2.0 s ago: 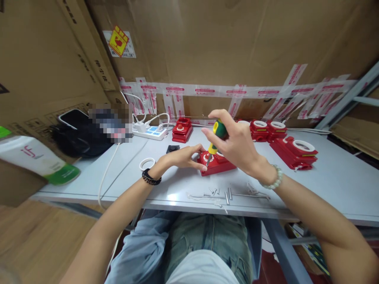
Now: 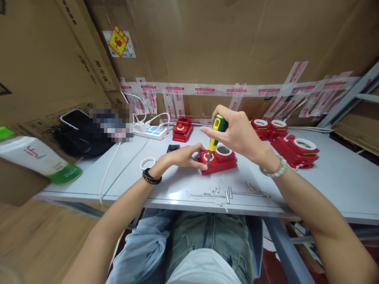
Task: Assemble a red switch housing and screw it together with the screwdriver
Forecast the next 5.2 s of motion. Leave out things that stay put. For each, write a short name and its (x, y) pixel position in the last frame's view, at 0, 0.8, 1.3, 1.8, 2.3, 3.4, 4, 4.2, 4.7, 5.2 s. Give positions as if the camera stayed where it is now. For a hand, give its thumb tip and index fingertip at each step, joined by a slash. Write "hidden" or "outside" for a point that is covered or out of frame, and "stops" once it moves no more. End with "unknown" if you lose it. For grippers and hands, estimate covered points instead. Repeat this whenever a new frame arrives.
green and yellow screwdriver: (216, 135) (213, 136) (213, 136) (212, 138) (215, 139) (210, 136) (211, 138) (210, 136) (274, 182) (257, 184)
red switch housing with white ring: (219, 161) (218, 162) (218, 161) (218, 162) (218, 161) (218, 161) (221, 164) (221, 164) (216, 161) (211, 159)
left hand: (206, 170)/(205, 156) (206, 169)/(206, 156) (206, 169)/(207, 155) (206, 169)/(205, 156) (206, 169)/(206, 155) (206, 169)/(206, 155) (206, 170)/(204, 157) (208, 169)/(208, 154) (207, 171)/(214, 150) (201, 168)/(208, 150)
right hand: (206, 128)/(214, 125) (206, 131)/(209, 123) (207, 141)/(202, 125) (201, 141)/(205, 129) (206, 139)/(208, 133) (207, 139)/(198, 123) (200, 138)/(210, 126) (199, 136)/(204, 123) (261, 183)/(257, 183) (256, 185)/(253, 188)

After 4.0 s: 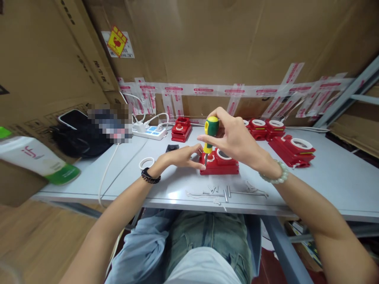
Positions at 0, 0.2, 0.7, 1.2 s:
green and yellow screwdriver: (210, 137) (208, 136) (271, 180) (255, 183)
red switch housing with white ring: (219, 163) (220, 163) (215, 161) (209, 158)
left hand: (204, 169)/(203, 157) (207, 169)/(207, 154) (205, 170)/(212, 149) (200, 167)/(206, 149)
right hand: (199, 137)/(208, 126) (198, 136)/(202, 123) (259, 182)/(254, 181) (254, 184)/(251, 187)

